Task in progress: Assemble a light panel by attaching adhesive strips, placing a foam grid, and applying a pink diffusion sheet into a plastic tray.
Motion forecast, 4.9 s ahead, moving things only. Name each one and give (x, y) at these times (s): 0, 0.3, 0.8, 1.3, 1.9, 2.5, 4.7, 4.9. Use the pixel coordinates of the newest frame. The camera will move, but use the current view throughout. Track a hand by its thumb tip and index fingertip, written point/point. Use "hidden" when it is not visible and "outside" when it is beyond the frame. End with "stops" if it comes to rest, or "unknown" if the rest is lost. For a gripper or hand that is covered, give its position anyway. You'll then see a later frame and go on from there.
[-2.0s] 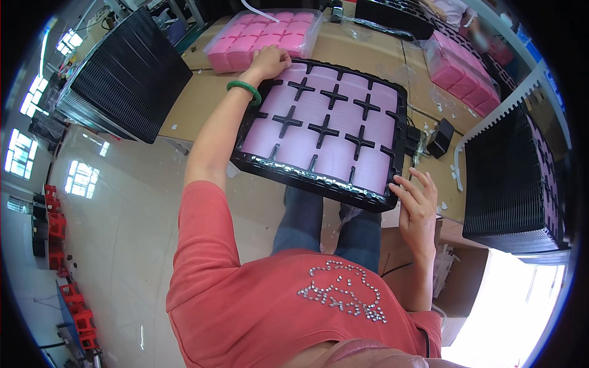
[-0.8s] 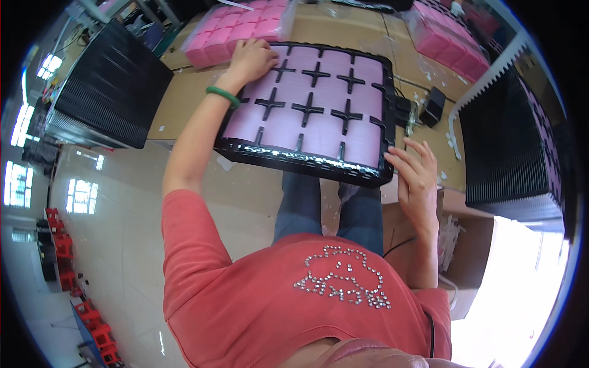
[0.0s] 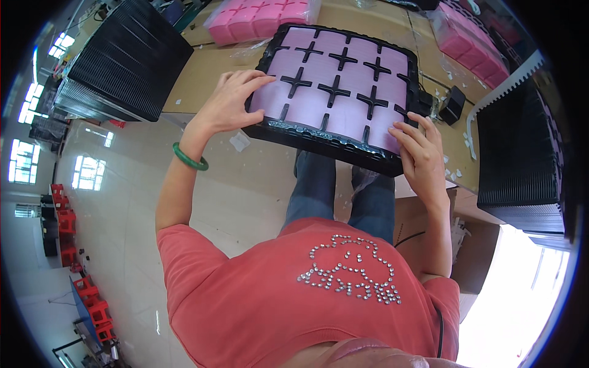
left hand: (259, 110)/(273, 82) (256, 112)/(272, 85) (270, 92)/(264, 83) (283, 71)/(291, 62) (294, 45)/(309, 39) (297, 39)/(308, 34) (259, 116)/(268, 98) (252, 114)/(259, 95)
right hand: (405, 144)/(395, 131) (408, 147)/(398, 133) (410, 155)/(402, 142) (412, 125)/(404, 113) (406, 70)/(395, 60) (400, 75)/(391, 67) (407, 150)/(396, 141) (405, 149)/(395, 140)

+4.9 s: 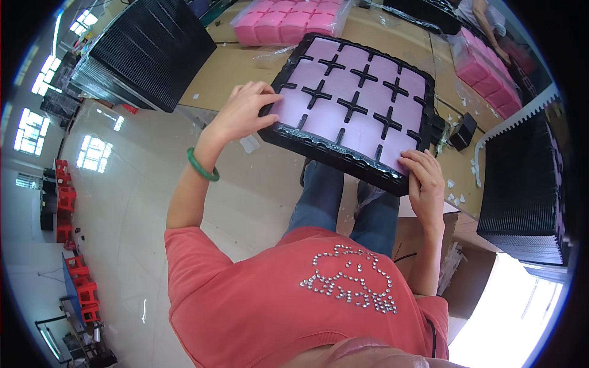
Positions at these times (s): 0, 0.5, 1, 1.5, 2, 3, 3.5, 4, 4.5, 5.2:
pink sheet with cross-shaped cutouts: (355, 98) (355, 98) (356, 98) (355, 99) (355, 96) (360, 91) (350, 79) (350, 79) (349, 80) (345, 87)
left hand: (271, 117)/(280, 99) (283, 110)/(283, 107) (283, 100)/(283, 94) (266, 101)/(266, 96) (278, 103)/(270, 103) (279, 79)/(274, 74) (304, 41)/(301, 40) (303, 41)/(308, 34) (305, 38)/(308, 31) (273, 85)/(272, 82)
right hand: (414, 170)/(406, 160) (416, 170)/(406, 161) (415, 171)/(406, 162) (416, 171)/(407, 162) (416, 171)/(407, 162) (416, 168)/(408, 159) (332, 90)/(346, 57) (330, 44)/(336, 41) (332, 48)/(335, 43) (281, 103)/(286, 92)

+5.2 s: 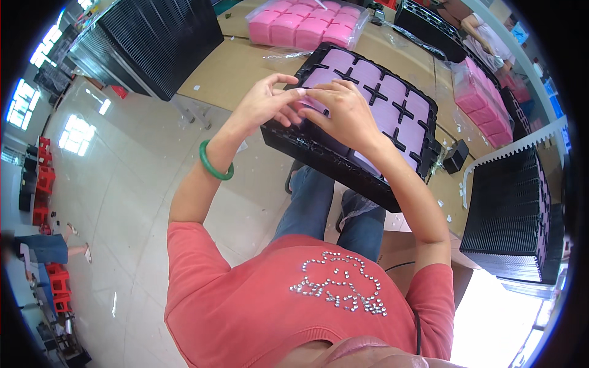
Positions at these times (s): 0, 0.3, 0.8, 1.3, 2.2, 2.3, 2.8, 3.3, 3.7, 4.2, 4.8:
pink sheet with cross-shaped cutouts: (373, 106) (356, 104) (359, 110) (382, 115) (377, 116) (373, 117) (373, 121) (398, 117) (393, 120) (394, 114) (367, 118)
left hand: (303, 90)/(297, 85) (292, 108)/(292, 104) (290, 115)/(288, 111) (315, 122)/(316, 115) (344, 70)/(353, 60) (345, 75)/(353, 64) (394, 103)/(402, 97) (375, 151)/(393, 137) (375, 170)/(384, 165) (389, 150)/(394, 146) (398, 90)/(392, 85)
right hand: (307, 109)/(313, 99) (348, 144)/(353, 116) (389, 173)/(393, 156) (407, 188)/(410, 177) (442, 133)/(441, 125) (428, 119)/(426, 112) (431, 119)/(429, 115) (418, 186)/(418, 172) (415, 196)/(414, 187) (425, 177)/(425, 173) (437, 193)/(435, 190)

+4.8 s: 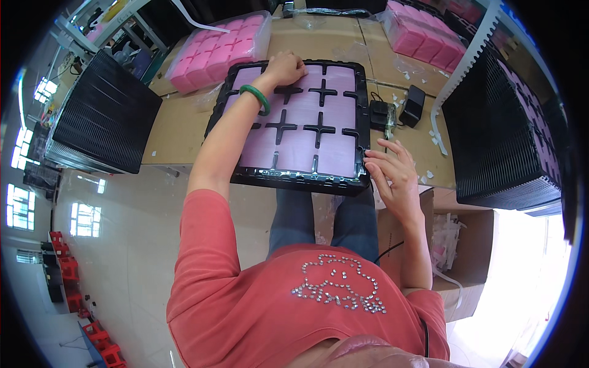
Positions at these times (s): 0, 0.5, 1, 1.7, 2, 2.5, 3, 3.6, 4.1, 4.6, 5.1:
left hand: (305, 74)/(300, 72) (309, 71)/(305, 67) (317, 65)/(314, 62) (333, 78)/(328, 74) (335, 74)/(330, 71) (321, 74)/(313, 53) (307, 89)/(307, 84) (312, 111)/(314, 103) (254, 73)/(257, 67) (242, 73)/(240, 71) (236, 67)/(234, 63)
right hand: (371, 166)/(370, 163) (373, 166)/(374, 162) (363, 79)/(362, 76) (345, 72)/(343, 68) (342, 72)/(344, 67) (343, 71)/(342, 63) (343, 77)/(341, 69) (341, 83)/(341, 79) (346, 80)/(341, 78) stops

